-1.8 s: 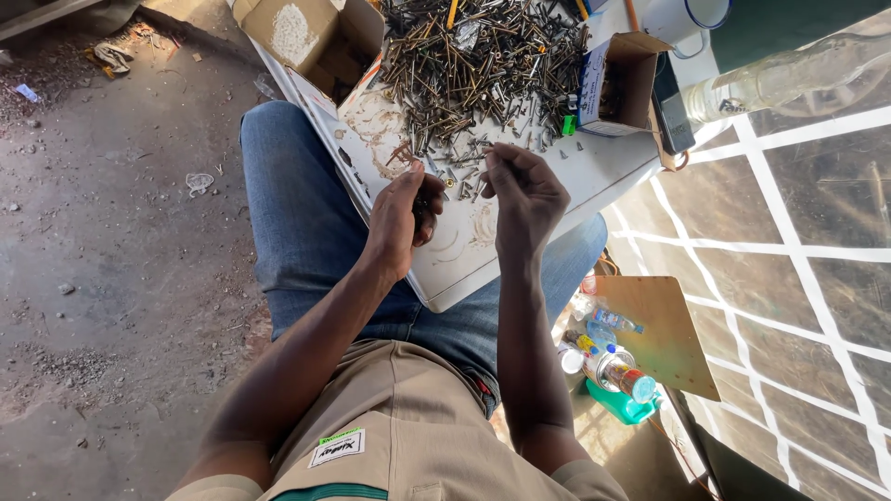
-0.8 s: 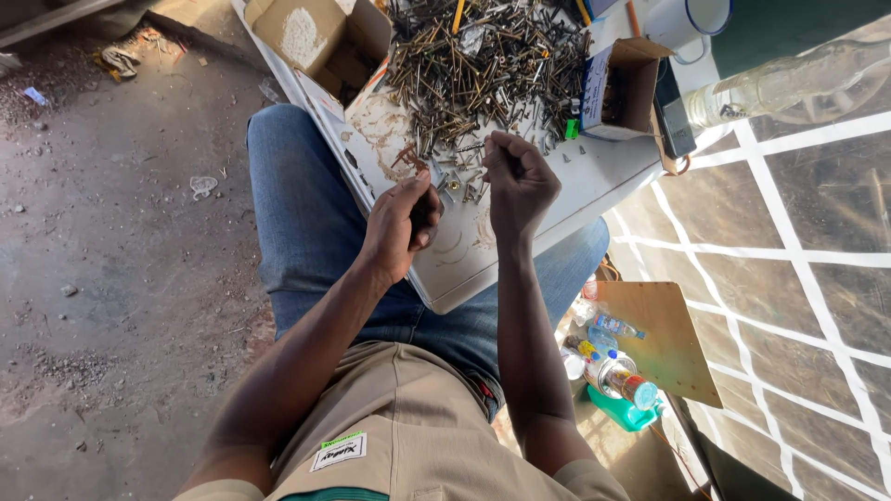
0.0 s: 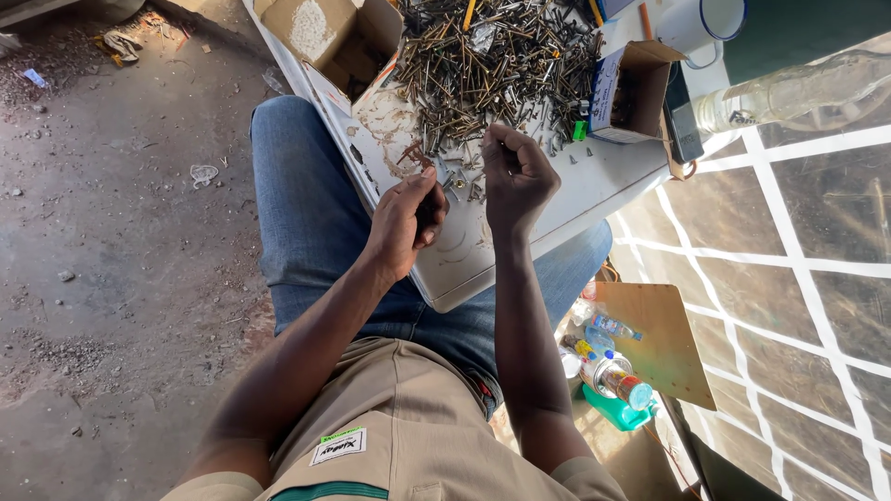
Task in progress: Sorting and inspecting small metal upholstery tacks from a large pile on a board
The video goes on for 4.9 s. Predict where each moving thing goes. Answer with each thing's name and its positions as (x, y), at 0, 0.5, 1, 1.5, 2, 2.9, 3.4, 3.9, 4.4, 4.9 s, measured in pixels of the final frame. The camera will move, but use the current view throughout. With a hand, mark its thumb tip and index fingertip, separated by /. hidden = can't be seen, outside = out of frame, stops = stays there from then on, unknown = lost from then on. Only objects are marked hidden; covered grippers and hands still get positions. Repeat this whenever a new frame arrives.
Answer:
long dark metal nail: hidden hidden hidden hidden (559, 166) (579, 169) (585, 172) (586, 174) (588, 173) (577, 173)
handful of dark nails: (427, 209) (434, 211) (424, 214) (438, 205) (443, 183) hidden hidden hidden hidden hidden
left hand: (427, 171)/(441, 200) (435, 167)/(444, 199) (423, 165)/(433, 202) (436, 161)/(445, 201) (450, 128)/(453, 165) outside outside outside outside outside
right hand: (490, 132)/(494, 131) (459, 176)/(464, 172) (479, 139)/(481, 138) (459, 182)/(465, 175) (579, 165)/(583, 158) (594, 166)/(593, 159) (598, 171)/(596, 162) (599, 174)/(599, 162) (601, 173)/(602, 163) (592, 169)/(599, 160)

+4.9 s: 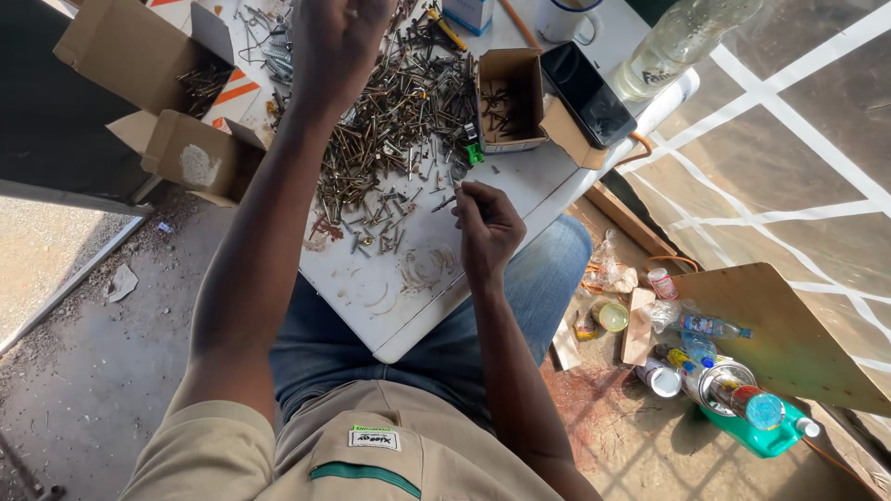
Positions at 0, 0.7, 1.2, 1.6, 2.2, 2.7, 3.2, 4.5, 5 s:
long dark metal nail: (445, 203) (447, 195) (439, 201) (435, 199) (392, 182) (364, 193) (349, 167) hidden hidden
small cluster of mixed nails: hidden hidden hidden (344, 196) (325, 217) (303, 227) (310, 229) (260, 251) (260, 251)
left hand: (384, 6)/(378, 38) (444, 174)/(424, 130) (401, 230)/(371, 183) (402, 194)/(369, 150) (379, 235)/(361, 190) (354, 225)/(337, 188) (358, 227)/(347, 197) (263, 198)/(295, 200) (265, 193)/(289, 219)
right hand: (462, 194)/(463, 185) (459, 189)/(465, 184) (458, 185)/(463, 183) (450, 189)/(455, 183) (407, 181)/(408, 172) (381, 192)/(370, 186) (365, 169)/(359, 164) (321, 179)/(314, 175) (324, 179)/(319, 175)

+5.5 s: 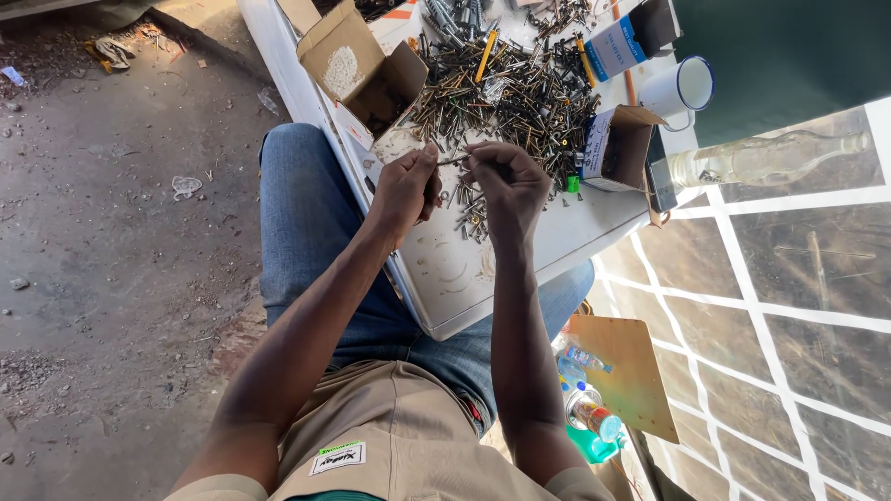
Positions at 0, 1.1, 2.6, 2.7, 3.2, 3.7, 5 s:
dark metal nail: hidden (499, 145) (464, 159) (451, 165) hidden hidden hidden
right hand: (474, 156)/(477, 156) (517, 154)/(517, 147) (480, 163)/(483, 163) (468, 166)/(472, 167) (491, 146)/(491, 142) (494, 141)/(494, 137) (502, 150)/(502, 145)

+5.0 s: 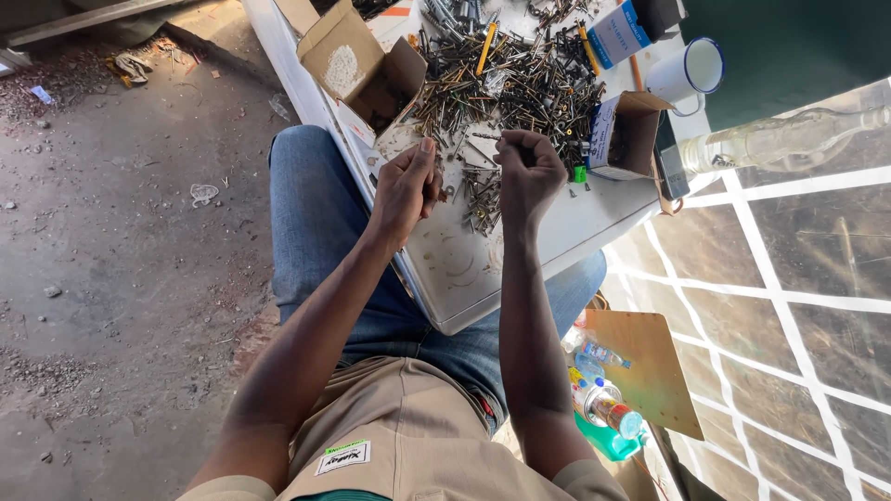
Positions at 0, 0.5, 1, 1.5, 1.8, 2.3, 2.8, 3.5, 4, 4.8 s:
dark metal nail: (486, 136) (465, 152) hidden hidden hidden hidden hidden hidden hidden hidden
dark metal nail: hidden hidden (482, 137) (480, 158) (482, 159) (452, 161) hidden hidden hidden hidden
dark metal nail: hidden hidden hidden hidden hidden hidden (459, 141) (446, 154) hidden hidden
handful of dark nails: hidden hidden hidden hidden hidden hidden (409, 179) (427, 185) (414, 181) (413, 176)
left hand: (424, 140)/(435, 178) (428, 136)/(451, 164) (432, 142)/(445, 181) (430, 141)/(445, 180) (430, 142)/(446, 178) (427, 136)/(438, 176) (400, 133)/(414, 165) (424, 135)/(435, 173) (405, 134)/(421, 164) (406, 132)/(420, 165)
right hand: (503, 144)/(503, 139) (484, 155)/(488, 154) (501, 142)/(501, 138) (495, 161)/(494, 155) (502, 164)/(501, 159) (472, 161)/(475, 163) (474, 147)/(474, 145) (464, 154)/(467, 156) (479, 164)/(478, 162) (472, 165)/(472, 163)

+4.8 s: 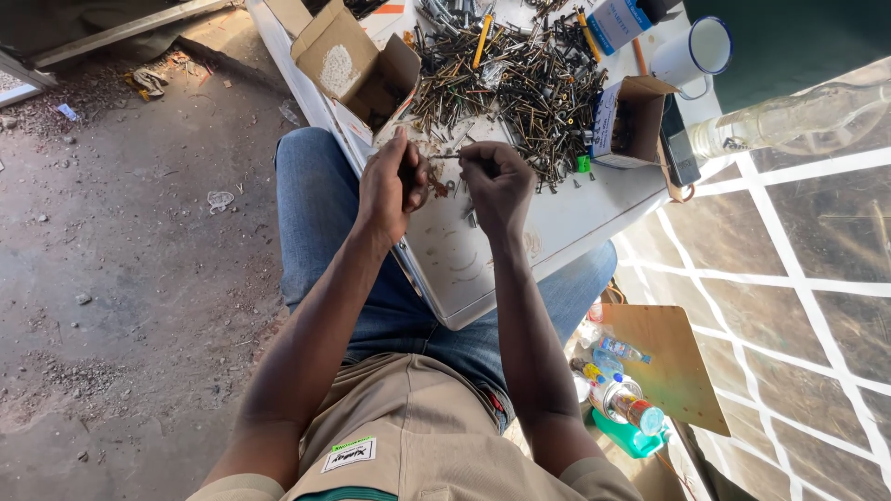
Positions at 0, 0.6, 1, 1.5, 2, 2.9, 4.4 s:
dark metal nail: hidden (461, 140) (438, 163) hidden hidden hidden hidden
handful of dark nails: (409, 173) (412, 174) (428, 178) (412, 176) (441, 188) (435, 185) hidden
left hand: (400, 129)/(415, 161) (403, 132)/(421, 160) (421, 131)/(436, 162) (406, 131)/(424, 161) (419, 161)/(454, 148) (421, 165)/(458, 152) outside
right hand: (468, 160)/(467, 157) (480, 150)/(481, 147) (453, 162)/(459, 164) (499, 173)/(504, 173) (475, 201)/(479, 200) (438, 209)/(441, 205) (594, 171)/(585, 171)

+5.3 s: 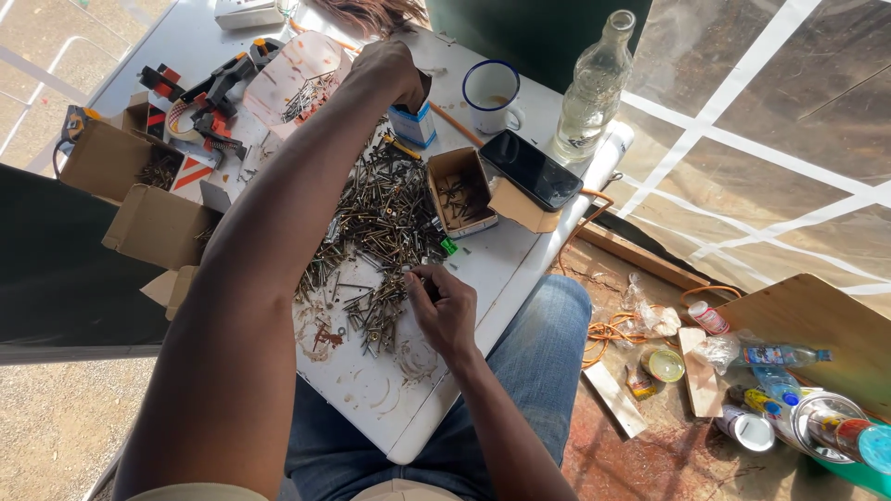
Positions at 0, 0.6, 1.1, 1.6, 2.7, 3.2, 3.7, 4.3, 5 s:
left hand: (401, 100)/(399, 80) (419, 94)/(394, 60) (416, 79)/(391, 56) (416, 91)/(401, 89) (369, 263)/(372, 250) (342, 347)/(346, 340) (338, 376)/(341, 371) (335, 358)/(338, 354) (360, 364)/(358, 351)
right hand: (407, 277)/(409, 277) (407, 278)/(408, 277) (406, 278)/(407, 279) (410, 279)/(411, 278) (404, 271)/(405, 280) (384, 268)/(394, 268) (383, 339)/(386, 335) (555, 492)/(549, 500) outside

